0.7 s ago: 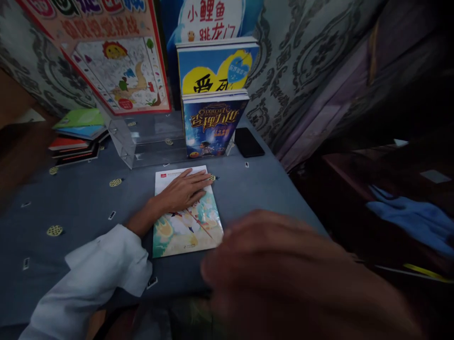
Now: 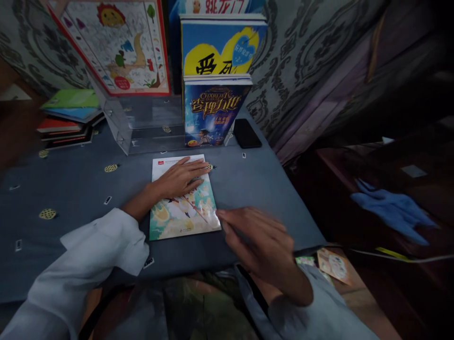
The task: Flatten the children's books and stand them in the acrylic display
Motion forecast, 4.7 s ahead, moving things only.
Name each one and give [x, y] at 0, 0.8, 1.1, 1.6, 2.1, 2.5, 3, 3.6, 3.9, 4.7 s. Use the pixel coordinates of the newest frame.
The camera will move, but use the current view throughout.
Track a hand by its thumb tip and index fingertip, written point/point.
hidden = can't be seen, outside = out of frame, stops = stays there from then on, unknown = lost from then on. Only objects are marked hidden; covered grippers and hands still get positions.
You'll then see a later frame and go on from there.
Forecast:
white and teal Journey to the West book: [182, 195] [178, 183] [178, 182] [178, 182] [178, 182] [178, 180] [179, 182] [178, 182] stops
left hand: [202, 181]/[211, 171] [197, 168]/[204, 160] [198, 167]/[203, 156] [199, 170]/[203, 157] [201, 190]/[209, 179] [202, 209]/[214, 198] [204, 228]/[215, 213] [195, 232]/[210, 215] [176, 237]/[190, 217] [152, 241]/[162, 222]
right hand: [228, 231]/[213, 216] [206, 211]/[203, 203] [207, 213]/[202, 201] [210, 218]/[202, 208] [211, 219]/[202, 209] [216, 225]/[208, 221] [221, 226]/[212, 223] [217, 224]/[204, 213] [216, 223]/[205, 218] [164, 249]/[148, 221]

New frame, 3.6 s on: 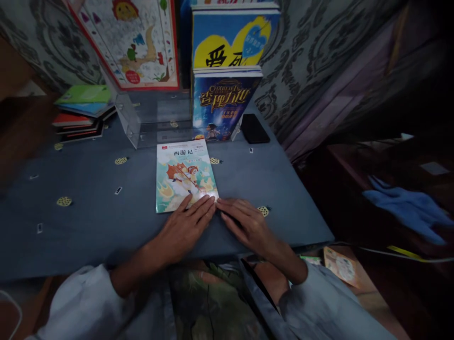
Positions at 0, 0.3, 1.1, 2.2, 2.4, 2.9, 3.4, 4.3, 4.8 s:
white and teal Journey to the West book: [185, 175] [184, 174] [182, 175] [186, 175] [185, 176] [186, 176] [186, 175] [186, 177] [191, 163]
left hand: [201, 223]/[217, 208] [183, 227]/[196, 209] [160, 230]/[169, 213] [158, 227]/[169, 209] [158, 227]/[169, 210] [166, 203]/[171, 190] [158, 151]/[156, 146] [153, 132]/[176, 141] [134, 106]/[174, 122]
right hand: [224, 216]/[211, 205] [223, 215]/[212, 210] [172, 237]/[157, 210] [168, 165]/[163, 151] [176, 162]/[170, 150] [195, 171]/[196, 156] [196, 173]/[197, 159] [198, 171]/[206, 141] [203, 170]/[229, 129]

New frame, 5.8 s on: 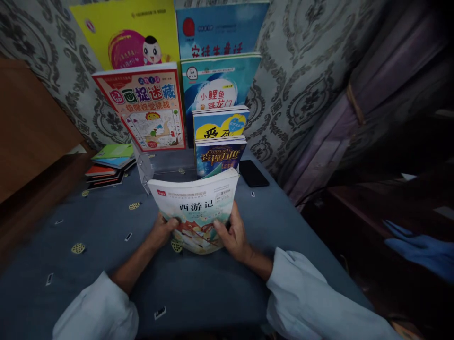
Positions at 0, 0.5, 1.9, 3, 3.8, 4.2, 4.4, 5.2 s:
white and teal Journey to the West book: [196, 215] [195, 208] [194, 211] [190, 244] [190, 244] [189, 244] [189, 243] [175, 219]
left hand: [180, 217]/[185, 204] [183, 220]/[184, 206] [179, 216]/[182, 208] [181, 238]/[190, 229] [181, 238]/[189, 231] [181, 239]/[189, 231] [181, 237]/[188, 230] [141, 194]/[152, 195]
right hand: [214, 220]/[217, 190] [215, 217]/[216, 193] [214, 216]/[211, 211] [191, 225]/[177, 213] [190, 238]/[188, 210] [202, 316]/[187, 256] [217, 305]/[199, 263] [193, 232]/[192, 233]

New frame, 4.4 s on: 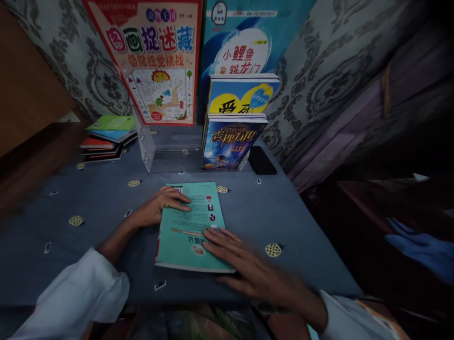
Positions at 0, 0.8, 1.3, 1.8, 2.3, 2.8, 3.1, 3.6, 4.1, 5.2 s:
white and teal Journey to the West book: [193, 225] [181, 200] [187, 221] [186, 223] [179, 214] [157, 227] [169, 213] [171, 217] outside [153, 54]
left hand: [185, 218]/[192, 211] [144, 169]/[156, 173] [160, 191]/[155, 178] [206, 208]/[210, 189] [138, 178]/[147, 174] [65, 204]/[129, 180] [118, 198]/[135, 196] [122, 197]/[134, 203] unknown
right hand: [219, 284]/[203, 245] [200, 215]/[196, 215] [200, 217]/[192, 215] [200, 221]/[192, 216] [200, 221]/[186, 204] [197, 242]/[183, 220] [204, 225]/[197, 216] [200, 210]/[188, 205] outside [181, 44]/[180, 30]

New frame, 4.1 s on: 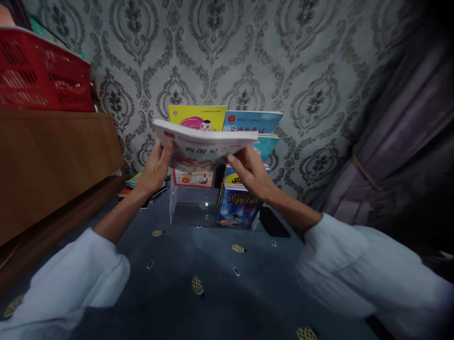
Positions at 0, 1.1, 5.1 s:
thin lime green book: [135, 179] [135, 179] [149, 178]
left hand: [171, 140]/[181, 140] [174, 139]/[181, 150] [163, 188]/[160, 183]
right hand: [229, 156]/[223, 147] [213, 151]/[212, 144] unknown

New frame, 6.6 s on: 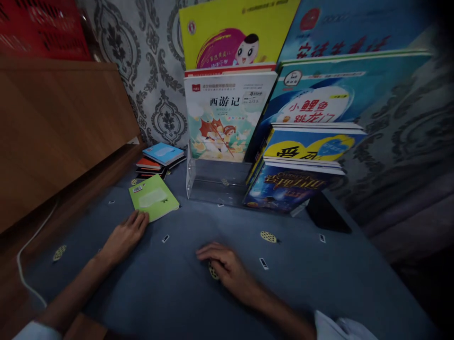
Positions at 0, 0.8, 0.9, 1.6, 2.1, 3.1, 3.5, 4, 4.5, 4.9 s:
thin lime green book: [154, 197] [155, 215] [156, 222] [211, 259] [232, 260] [247, 272] [253, 273] [252, 268] stops
left hand: [135, 227]/[151, 219] [154, 201]/[153, 191] [158, 207]/[157, 196] [210, 236]/[209, 219] [228, 236]/[228, 220] [239, 235]/[238, 220] [242, 236]/[244, 223] [241, 234]/[244, 222] [248, 240]/[251, 223] [265, 249]/[270, 229]
right hand: [212, 261]/[193, 262] [227, 247]/[212, 245] [227, 245]/[214, 237] [235, 244]/[227, 227] [249, 242]/[242, 226] [261, 240]/[253, 226] [246, 238]/[237, 220] [264, 240]/[258, 221] [272, 235]/[262, 218] [278, 231]/[265, 215]

